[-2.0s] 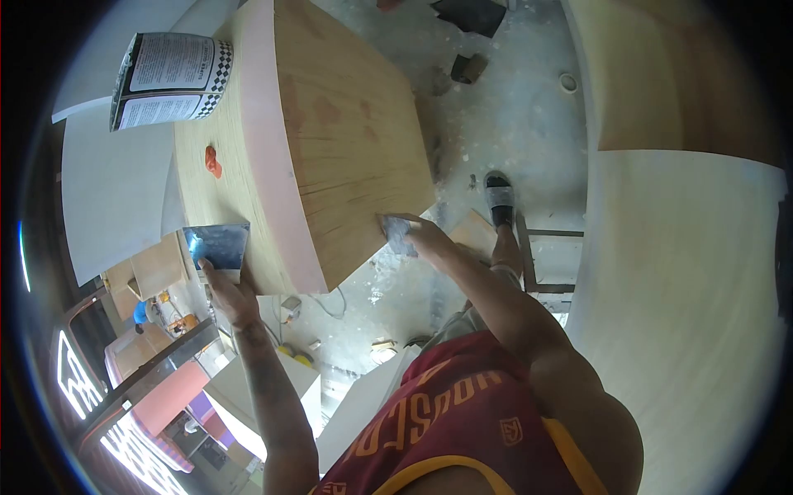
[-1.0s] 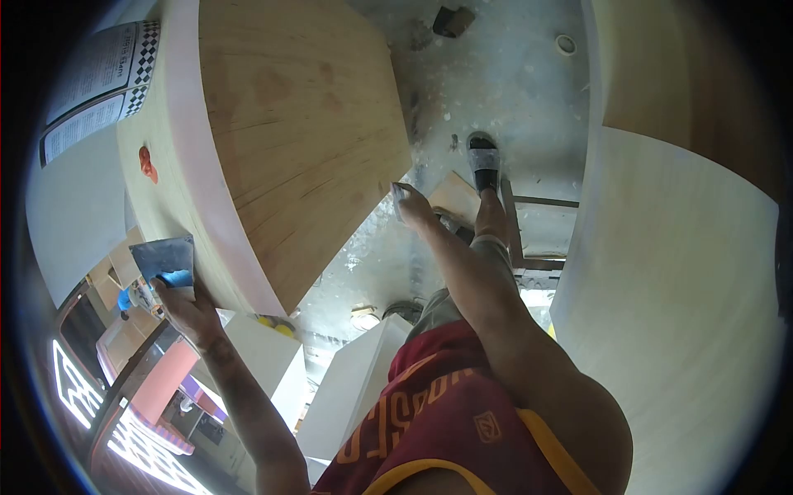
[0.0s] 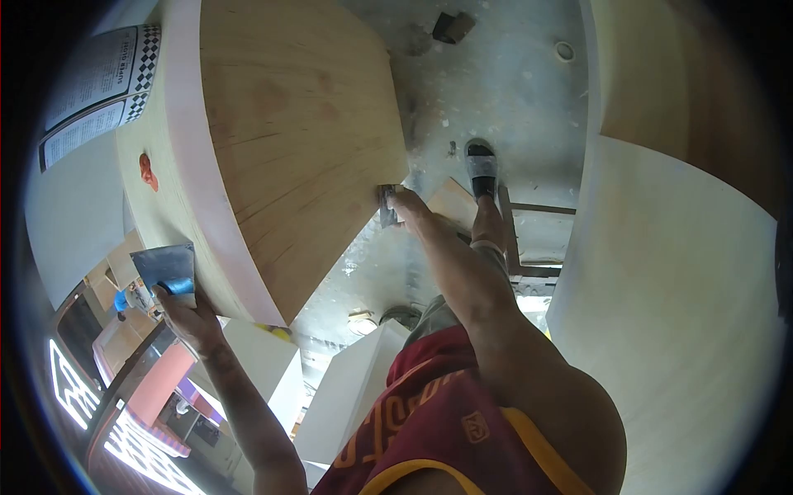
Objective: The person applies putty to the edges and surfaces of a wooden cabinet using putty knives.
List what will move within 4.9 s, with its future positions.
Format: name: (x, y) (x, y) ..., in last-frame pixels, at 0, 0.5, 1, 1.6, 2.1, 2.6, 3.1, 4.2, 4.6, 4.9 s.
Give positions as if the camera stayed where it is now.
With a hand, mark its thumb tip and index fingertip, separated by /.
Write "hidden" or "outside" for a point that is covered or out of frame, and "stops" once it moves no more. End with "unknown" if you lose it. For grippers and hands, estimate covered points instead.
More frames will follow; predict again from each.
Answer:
wide blue steel putty knife: (167, 271) (151, 372) outside (63, 387) (151, 230) (155, 233) (155, 231) (158, 230) (149, 224) (151, 228)
smaller gray steel putty knife: (389, 205) (170, 382) (180, 490) (95, 357) outside outside outside outside hidden outside
left hand: (170, 284)/(160, 273) (136, 390)/(140, 359) (150, 494)/(144, 486) (72, 413)/(104, 411) (136, 244)/(148, 232) (135, 246)/(151, 233) (134, 246)/(152, 231) (172, 249)/(140, 243) (129, 246)/(147, 231) (130, 248)/(147, 232)
right hand: (385, 204)/(383, 194) (226, 416)/(148, 363) outside (81, 368)/(63, 291) outside outside outside outside unknown

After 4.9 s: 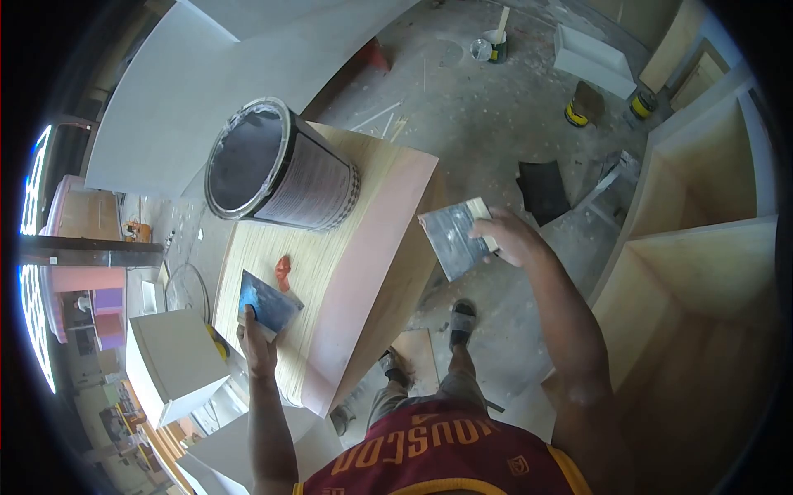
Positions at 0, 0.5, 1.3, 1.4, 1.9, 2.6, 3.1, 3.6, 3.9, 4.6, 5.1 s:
wide blue steel putty knife: (266, 306) (296, 357) (195, 415) (189, 413) (236, 346) (243, 317) (242, 317) (240, 318) (241, 318) (230, 368) (189, 402)
smaller gray steel putty knife: (457, 238) (347, 373) (278, 437) (270, 454) (382, 375) (429, 189) (415, 186) (414, 194) (411, 206) (240, 400) (255, 437)
left hand: (244, 307)/(257, 300) (268, 357)/(285, 339) (179, 411)/(185, 395) (177, 412)/(182, 397) (221, 355)/(238, 374) (229, 328)/(241, 325) (225, 328)/(239, 328) (222, 327)/(236, 331) (224, 329)/(237, 326) (211, 373)/(225, 360) (180, 405)/(186, 392)
right hand: (474, 230)/(466, 227) (365, 389)/(337, 377) (285, 447)/(278, 431) (273, 460)/(265, 442) (391, 385)/(389, 357) (435, 215)/(415, 189) (425, 211)/(403, 187) (423, 225)/(397, 197) (424, 202)/(402, 169) (264, 421)/(234, 406) (261, 446)/(252, 430)

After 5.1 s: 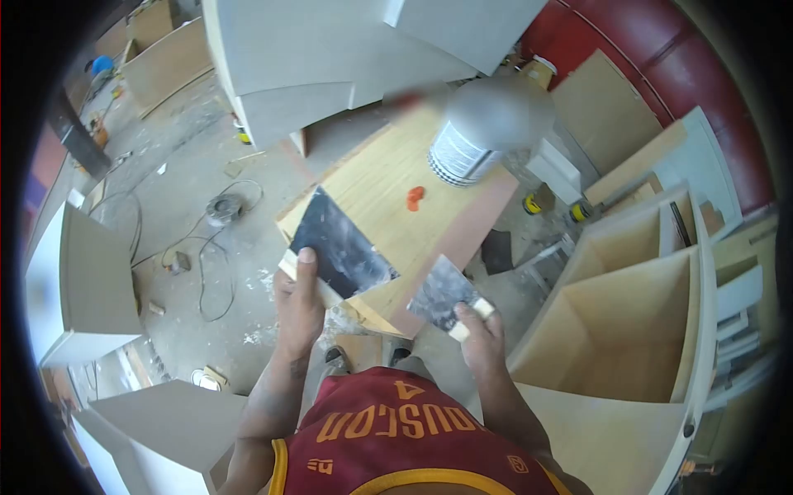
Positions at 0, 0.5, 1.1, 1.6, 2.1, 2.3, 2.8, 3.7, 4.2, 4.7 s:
wide blue steel putty knife: (333, 251) (304, 253) (196, 348) (178, 301) (187, 360) (208, 351) (241, 316) (184, 158) (269, 136) (346, 158)
smaller gray steel putty knife: (447, 298) (478, 289) (508, 239) (517, 245) (504, 229) (517, 237) (538, 246) (555, 321) (423, 486) outside
left hand: (309, 252)/(326, 240) (274, 262)/(288, 256) (185, 365)/(178, 355) (160, 304)/(165, 300) (182, 371)/(172, 364) (198, 359)/(190, 354) (221, 321)/(225, 316) (170, 158)/(176, 151) (254, 122)/(267, 122) (329, 172)/(341, 137)
right hand: (452, 309)/(443, 291) (492, 287)/(482, 277) (520, 238)/(519, 233) (519, 244)/(532, 245) (512, 227)/(516, 220) (522, 234)/(528, 226) (539, 260)/(544, 246) (550, 341)/(567, 325) outside outside

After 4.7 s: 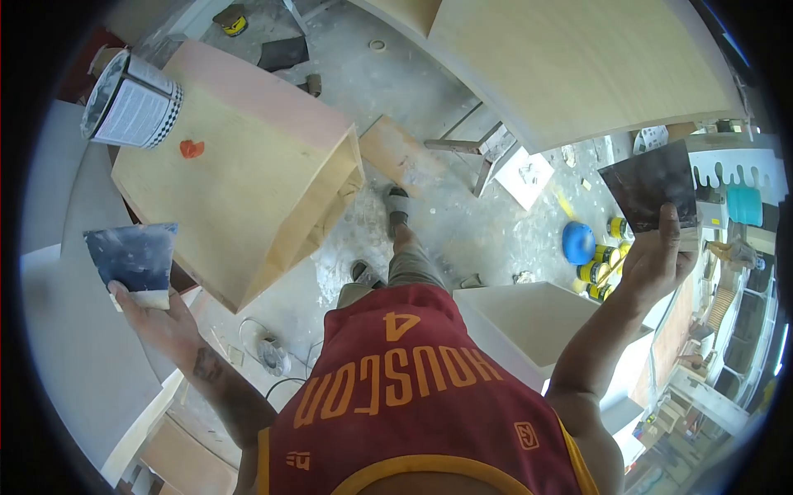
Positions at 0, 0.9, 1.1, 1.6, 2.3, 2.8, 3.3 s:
wide blue steel putty knife: (133, 261) (164, 112) (174, 95) (184, 78) (310, 5) (202, 357) (234, 450)
smaller gray steel putty knife: (652, 193) (633, 55) (644, 62) (589, 32) outside (354, 15) (212, 244)
left hand: (153, 276)/(113, 276) (147, 118)/(138, 116) (139, 108)/(158, 95) (168, 82)/(162, 79) (289, 30)/(282, 8) (207, 396)/(201, 367) (236, 471)/(233, 453)
right hand: (668, 205)/(672, 183) (646, 60)/(647, 50) (656, 67)/(657, 55) (603, 34)/(603, 27) outside (360, 4)/(346, 4) (205, 238)/(204, 220)

